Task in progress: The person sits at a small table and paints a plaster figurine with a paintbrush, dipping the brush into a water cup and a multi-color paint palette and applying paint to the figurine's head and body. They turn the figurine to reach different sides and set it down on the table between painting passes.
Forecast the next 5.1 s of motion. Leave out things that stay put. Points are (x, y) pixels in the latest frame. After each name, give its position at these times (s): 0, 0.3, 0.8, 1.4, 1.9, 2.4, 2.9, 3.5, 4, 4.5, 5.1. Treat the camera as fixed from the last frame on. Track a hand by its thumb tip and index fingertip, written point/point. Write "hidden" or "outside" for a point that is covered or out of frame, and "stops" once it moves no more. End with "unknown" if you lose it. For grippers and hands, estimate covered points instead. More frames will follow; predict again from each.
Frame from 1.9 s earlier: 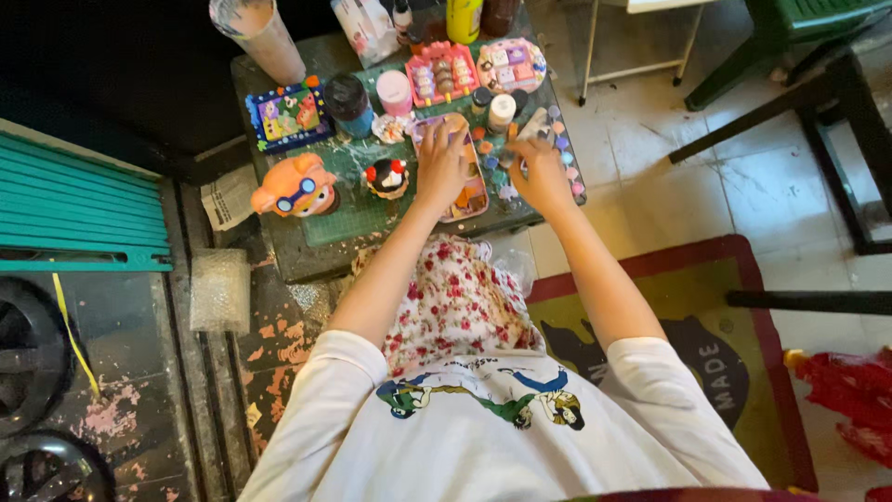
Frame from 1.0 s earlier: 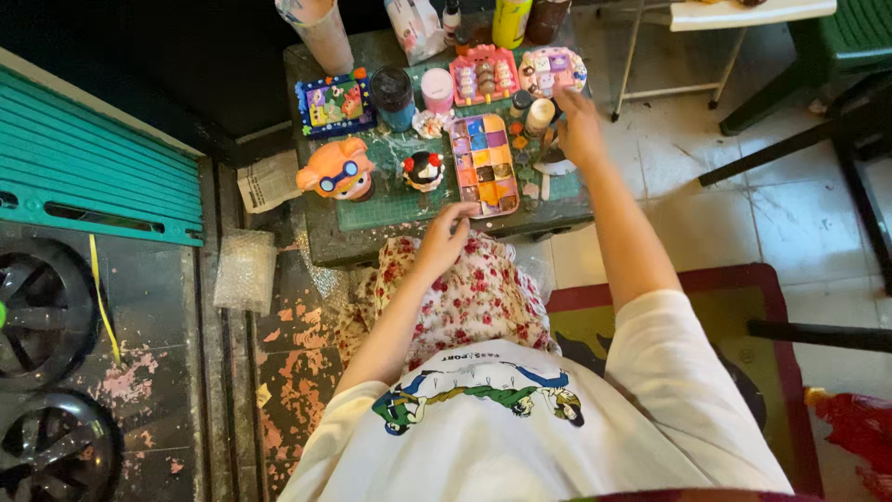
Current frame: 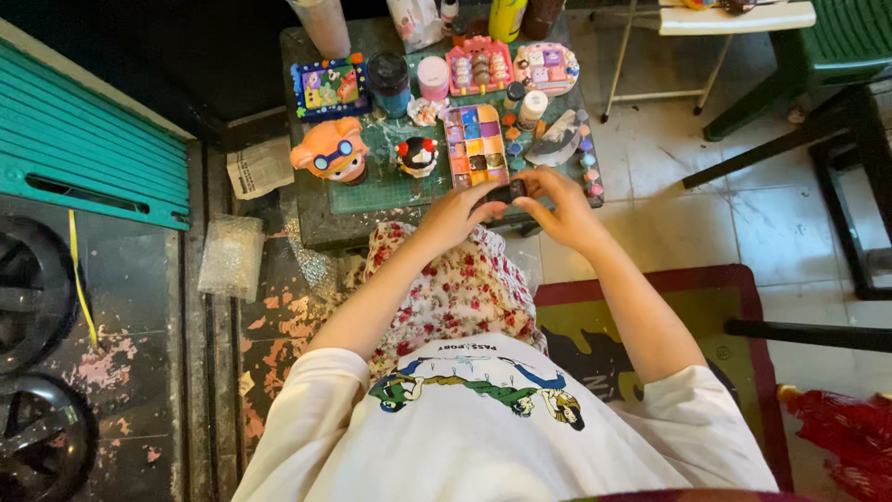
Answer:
small black paint bottle: (507, 192) (575, 115) (560, 101) stops
orange paint bottle with black cap: (460, 31) (460, 31) (460, 31) (462, 29) (479, 52) (509, 204) (496, 230) (508, 215) (572, 171) (581, 171) hidden
left hand: (502, 208)/(500, 183) (469, 200)/(468, 187) (489, 173)/(491, 165) (504, 182)/(507, 166) (480, 170)/(482, 152) (519, 216)/(504, 207) (501, 256)/(484, 253) (504, 222)/(496, 206) (484, 210)/(481, 186) (473, 206)/(469, 187) (492, 195)/(485, 177)
right hand: (519, 200)/(518, 176) (568, 123)/(573, 96) (546, 109)/(558, 81) (445, 32)/(464, 5) (476, 49)/(493, 24) (513, 184)/(528, 193) (517, 239)/(502, 209) (516, 199)/(524, 218) (567, 177)/(579, 158) (585, 179)/(579, 157) (507, 99)/(508, 62)

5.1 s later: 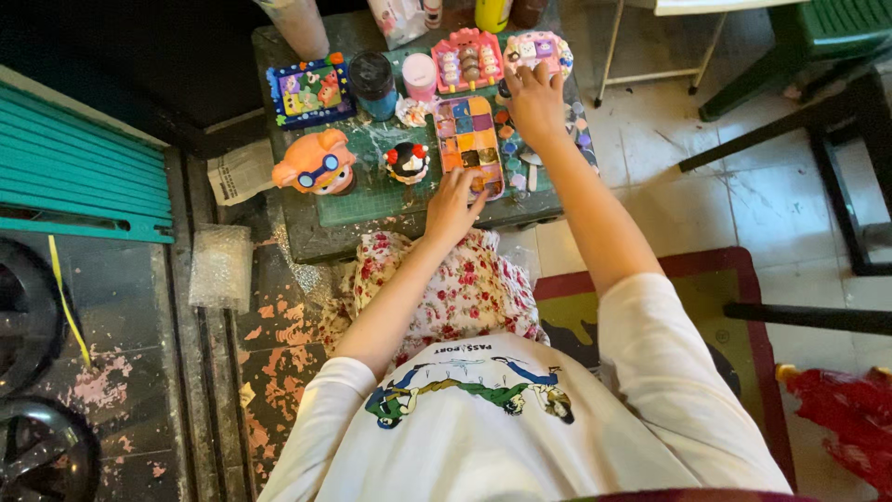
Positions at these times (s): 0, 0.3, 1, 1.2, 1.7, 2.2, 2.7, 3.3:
small yellow paint jar: (505, 95) (497, 93) (510, 266) (495, 255) (496, 246) (484, 227) (487, 182) (494, 183)
black jar cap with yellow inside: (507, 85) (498, 83) (526, 257) (511, 253) (511, 241) (523, 230) (549, 182) (531, 188)
left hand: (486, 192)/(479, 175) (478, 190)/(468, 167) (508, 286)/(488, 282) (483, 270)/(463, 264) (484, 259)/(463, 257) (482, 244)/(465, 247) (496, 192)/(487, 171) (507, 188)/(502, 162)
right hand: (498, 93)/(498, 54) (481, 91)/(499, 54) (515, 261)/(521, 244) (518, 271)/(507, 242) (519, 254)/(516, 213) (547, 229)/(542, 215) (538, 181)/(559, 164) (514, 180)/(526, 170)

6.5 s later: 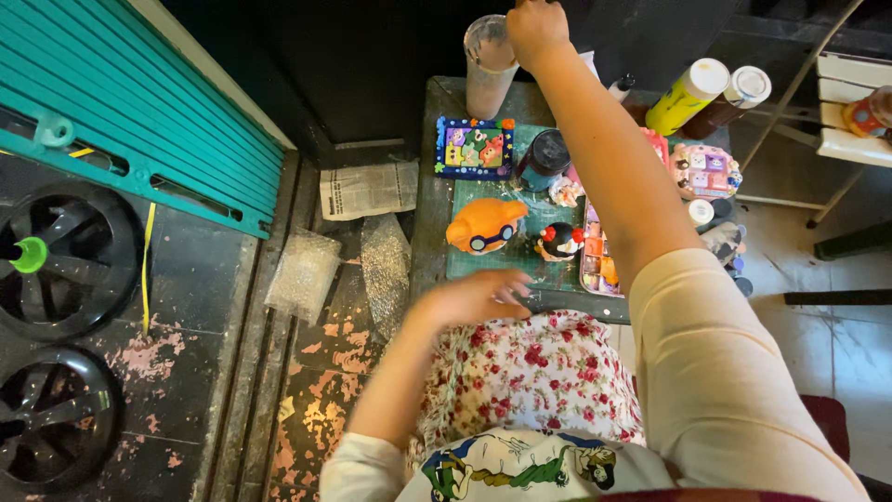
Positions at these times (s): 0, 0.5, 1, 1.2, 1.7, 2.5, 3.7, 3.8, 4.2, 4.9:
red-handled paintbrush: hidden hidden (509, 34) (520, 27) (526, 4) (529, 21) (587, 190) (587, 185) (586, 199) (585, 216)
left hand: (522, 313)/(522, 280) (493, 85)/(466, 28) (518, 78)/(457, 4) (517, 81)/(455, 7) (516, 71)/(457, 12) (483, 129)/(498, 76) (535, 183)/(532, 187) (539, 185)/(536, 187) (553, 195)/(549, 192) (538, 196)/(552, 169)

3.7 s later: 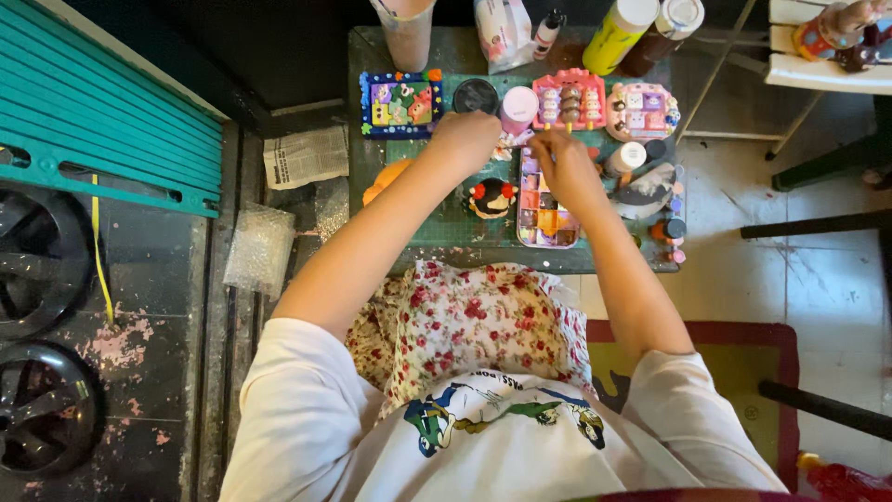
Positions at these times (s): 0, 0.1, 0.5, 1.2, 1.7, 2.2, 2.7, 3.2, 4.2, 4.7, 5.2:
red-handled paintbrush: (532, 141) (532, 135) (531, 151) (534, 168) (527, 171) (604, 181) (589, 229) (631, 246) (663, 284) (698, 306) (700, 283)
black-haired figurine with red buns: (492, 198) (492, 198) (492, 198) (492, 198) (492, 198) (492, 198) (492, 198) (492, 198) (485, 187) (477, 184) (508, 206)
left hand: (482, 137)/(481, 142) (488, 138)/(485, 141) (504, 148)/(500, 145) (488, 150)/(502, 121) (488, 158)/(491, 118) (524, 137)/(541, 112) (524, 198)/(528, 184) (473, 218)/(477, 200) (499, 211)/(471, 147) (491, 197)/(474, 147) (511, 222)/(493, 169)
right hand: (540, 142)/(541, 141) (541, 138)/(537, 137) (543, 148)/(538, 148) (540, 171)/(542, 174) (533, 178)/(539, 179) (633, 206)/(622, 206) (634, 247)/(616, 248) (599, 228)/(592, 230) (645, 259)/(642, 268) (684, 279)/(678, 282) (672, 257)/(675, 258)

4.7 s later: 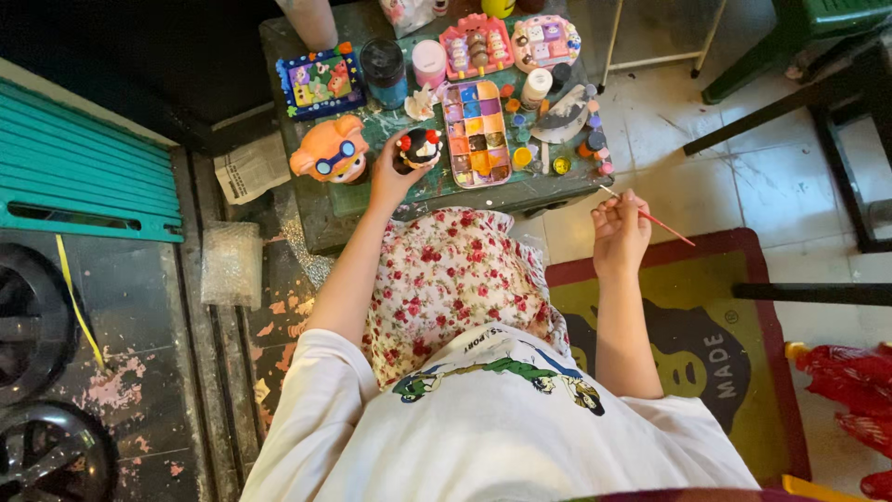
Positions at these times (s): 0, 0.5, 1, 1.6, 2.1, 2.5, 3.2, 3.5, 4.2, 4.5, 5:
red-handled paintbrush: (648, 216) (644, 195) (601, 181) (590, 177) (624, 173) (638, 190) (622, 277) (614, 293) (613, 289) (605, 285) (609, 282)
black-haired figurine with red buns: (417, 148) (449, 161) (447, 180) (446, 178) (445, 179) (444, 191) (443, 245) stops
left hand: (436, 160)/(408, 116) (458, 178)/(430, 133) (458, 191)/(428, 155) (457, 188)/(425, 156) (455, 189)/(423, 157) (456, 216)/(418, 169) (461, 271)/(406, 208) (456, 265)/(406, 219) (453, 266)/(412, 226) stops
right hand: (629, 194)/(625, 200) (614, 177)/(617, 177) (574, 174)/(578, 170) (569, 170)/(573, 166) (589, 159)/(590, 162) (614, 184)/(615, 187) (566, 248)/(577, 244) (555, 253)/(571, 256) (552, 249)/(567, 255) stops

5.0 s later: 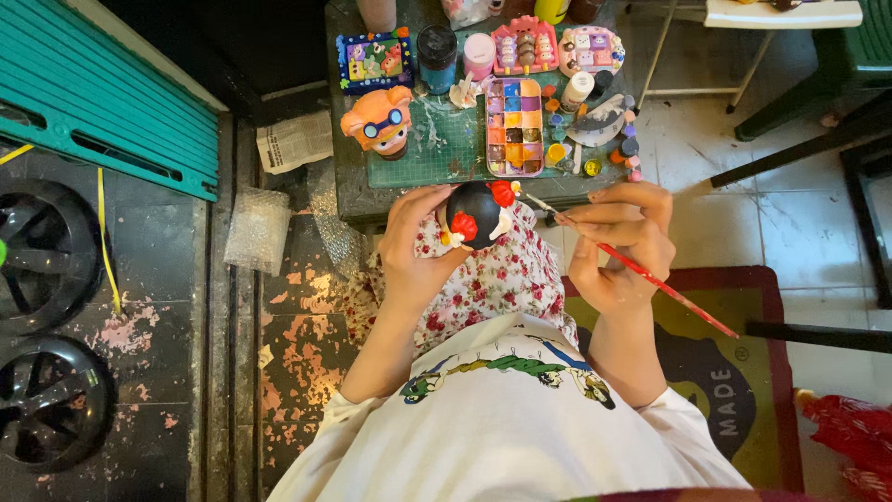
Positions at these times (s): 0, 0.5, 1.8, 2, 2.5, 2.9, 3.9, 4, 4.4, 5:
red-handled paintbrush: (630, 264) (623, 260) (632, 195) (634, 194) (681, 153) (608, 106) (595, 131) stops
black-haired figurine with red buns: (478, 213) (476, 215) (486, 133) (487, 133) (508, 93) (496, 106) (491, 113) stops
left hand: (471, 240)/(446, 193) (477, 239)/(444, 191) (497, 154)/(468, 121) (497, 154)/(469, 122) (514, 122)/(487, 89) (501, 132)/(486, 98) (498, 147)/(476, 101) stops
right hand: (580, 224)/(592, 229) (582, 222)/(592, 226) (609, 187)/(616, 187) (614, 187)/(620, 188) (652, 132)/(654, 134) (594, 89)/(594, 92) (568, 109)/(570, 110) stops

